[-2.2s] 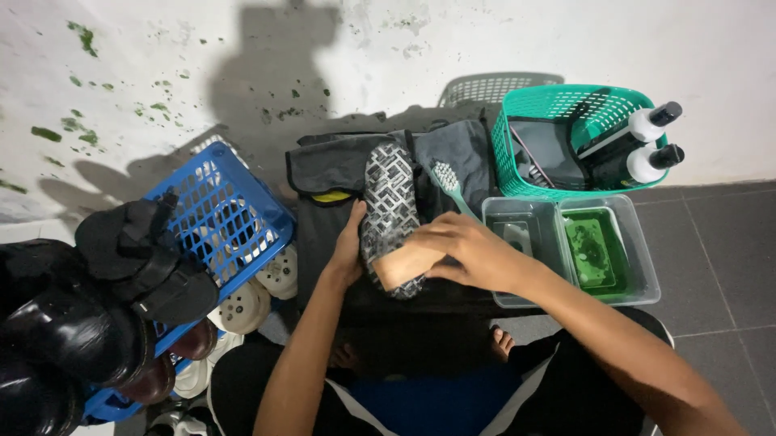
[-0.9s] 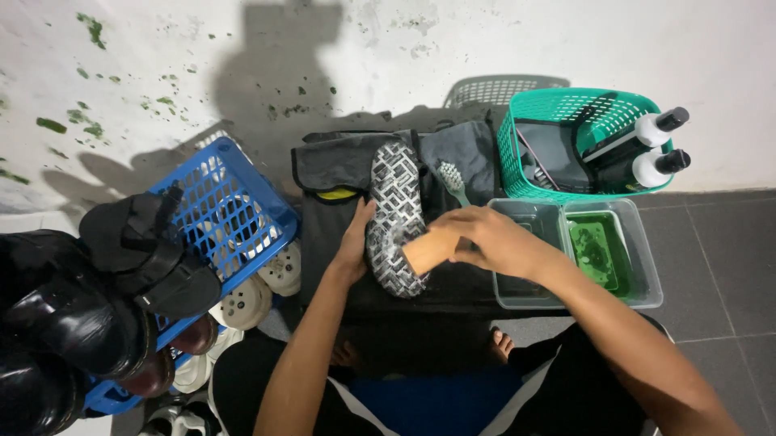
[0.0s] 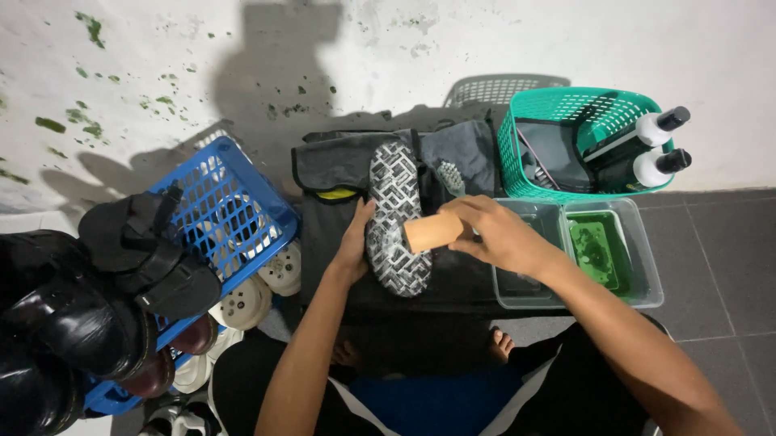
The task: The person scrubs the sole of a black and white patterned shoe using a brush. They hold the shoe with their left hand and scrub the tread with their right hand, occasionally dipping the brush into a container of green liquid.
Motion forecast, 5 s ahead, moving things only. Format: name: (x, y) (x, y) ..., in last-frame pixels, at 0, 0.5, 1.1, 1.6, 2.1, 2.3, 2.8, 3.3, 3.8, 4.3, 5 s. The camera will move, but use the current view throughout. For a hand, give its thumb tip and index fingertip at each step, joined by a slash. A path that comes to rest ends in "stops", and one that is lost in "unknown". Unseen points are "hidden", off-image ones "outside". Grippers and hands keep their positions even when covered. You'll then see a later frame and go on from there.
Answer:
wooden scrub brush: (434, 231) (442, 238) (436, 266) (435, 219) (429, 232) (430, 212) (442, 192) (439, 177) (427, 172) (421, 160) (416, 193)
left hand: (378, 191)/(365, 190) (378, 193)/(365, 190) (378, 192)/(367, 188) (377, 195)/(365, 193) (387, 195)/(373, 188) (385, 199)/(375, 192) (382, 200)/(372, 195) (385, 200)/(374, 194) (389, 200)/(376, 194) (393, 204)/(378, 195) (373, 193)/(385, 200)
right hand: (450, 247)/(447, 217) (460, 245)/(440, 214) (457, 273)/(436, 244) (452, 237)/(447, 204) (449, 246)/(436, 213) (447, 227)/(448, 207) (464, 212)/(450, 187) (450, 208)/(439, 170) (434, 203)/(431, 165) (429, 188)/(436, 167) (428, 220)/(426, 188)

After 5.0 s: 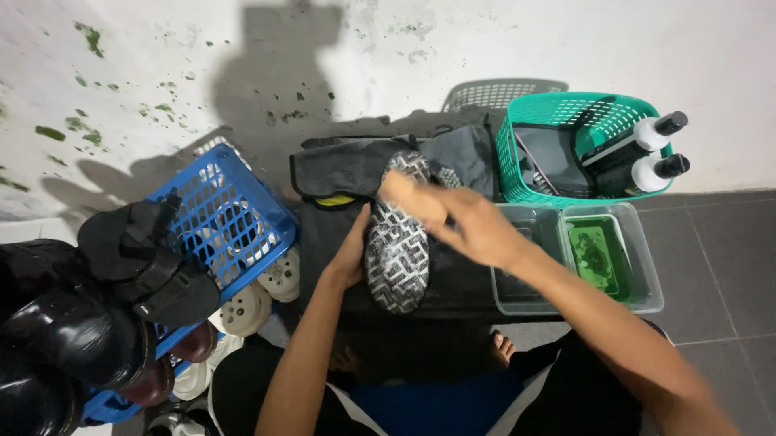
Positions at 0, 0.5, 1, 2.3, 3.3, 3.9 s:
wooden scrub brush: (412, 197) (419, 210) (423, 217) (417, 234) (422, 231) (423, 250)
right hand: (425, 224)/(422, 192) (435, 242)/(427, 205) (444, 237)/(428, 205) (439, 250)/(410, 221) (443, 246)/(422, 220) (448, 257)/(424, 229)

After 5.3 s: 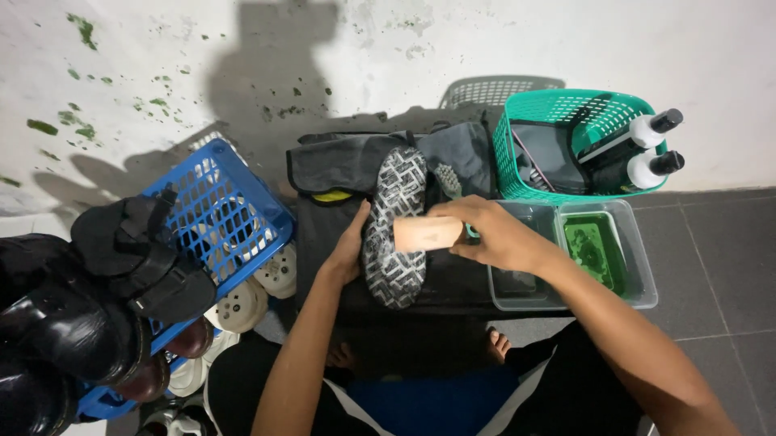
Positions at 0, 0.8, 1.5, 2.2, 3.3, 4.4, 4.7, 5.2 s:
wooden scrub brush: (428, 233) (427, 226) (423, 222) (421, 250) (434, 219) (414, 240) (412, 241) (420, 234)
right hand: (454, 250)/(429, 211) (451, 241)/(432, 205) (449, 238)/(429, 204) (451, 257)/(422, 229) (462, 231)/(439, 198) (441, 260)/(418, 219) (441, 259)/(420, 222) (449, 247)/(424, 216)

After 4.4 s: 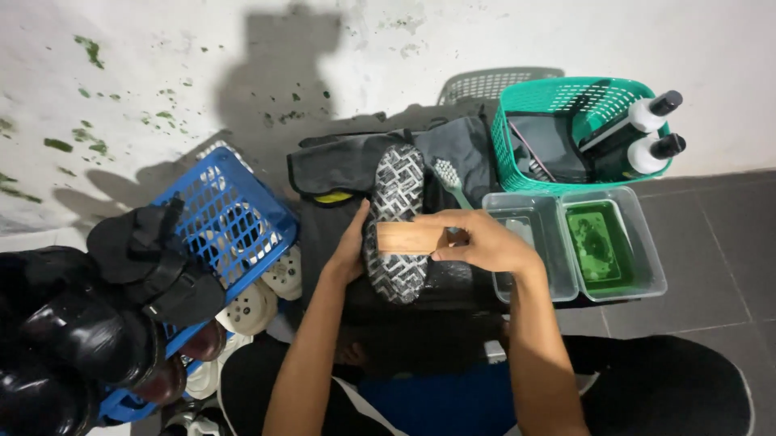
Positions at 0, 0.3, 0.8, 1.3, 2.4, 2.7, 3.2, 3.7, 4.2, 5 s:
wooden scrub brush: (411, 237) (409, 238) (417, 231) (419, 219) (433, 240) (437, 207) (436, 232) (432, 237) (422, 207) (397, 243)
right hand: (438, 255)/(414, 217) (438, 254)/(417, 219) (445, 243)/(421, 213) (447, 224)/(418, 187) (463, 240)/(430, 217) (465, 218)/(438, 188) (463, 233)/(433, 211) (461, 238)/(428, 216) (444, 224)/(425, 191) (422, 251)/(395, 229)

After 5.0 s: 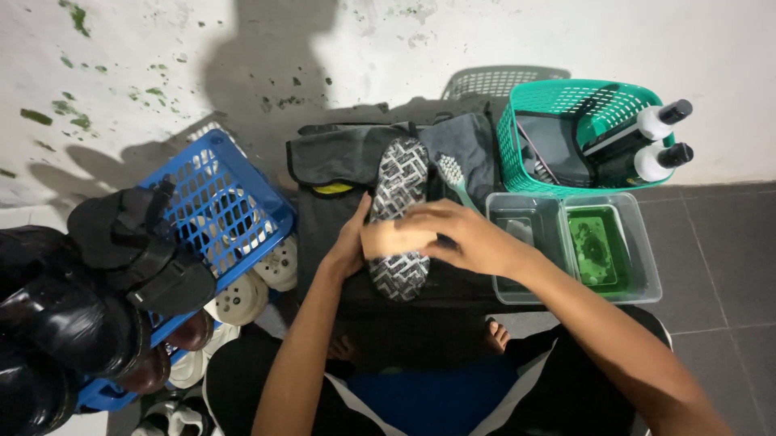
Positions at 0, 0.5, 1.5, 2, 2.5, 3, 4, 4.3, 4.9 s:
wooden scrub brush: (399, 237) (408, 221) (401, 257) (417, 227) (436, 202) (437, 198) (428, 202) (429, 206) (435, 192)
right hand: (423, 247)/(398, 224) (434, 239)/(409, 212) (424, 266)/(398, 237) (440, 239)/(417, 210) (454, 222)/(435, 190) (457, 218)/(428, 184) (445, 225)/(421, 189) (450, 225)/(423, 193) (451, 214)/(430, 181)

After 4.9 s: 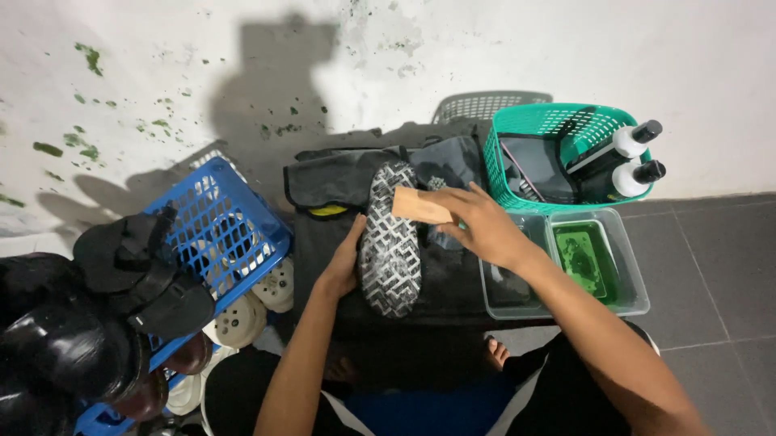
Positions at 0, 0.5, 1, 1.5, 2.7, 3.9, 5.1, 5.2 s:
wooden scrub brush: (424, 207) (421, 218) (420, 213) (416, 216) (399, 177) (407, 204) (407, 198) (408, 193)
left hand: (364, 218)/(366, 217) (366, 211)/(366, 209) (366, 209)/(364, 210) (360, 213)/(372, 220) (359, 213)/(366, 218) (359, 209)/(381, 222) (357, 211)/(377, 227) (356, 211)/(375, 226)
right hand: (441, 228)/(420, 197) (436, 237)/(411, 206) (438, 234)/(416, 204) (433, 234)/(412, 205) (405, 205)/(405, 174) (429, 227)/(410, 193) (425, 223)/(409, 192) (427, 217)/(412, 188)

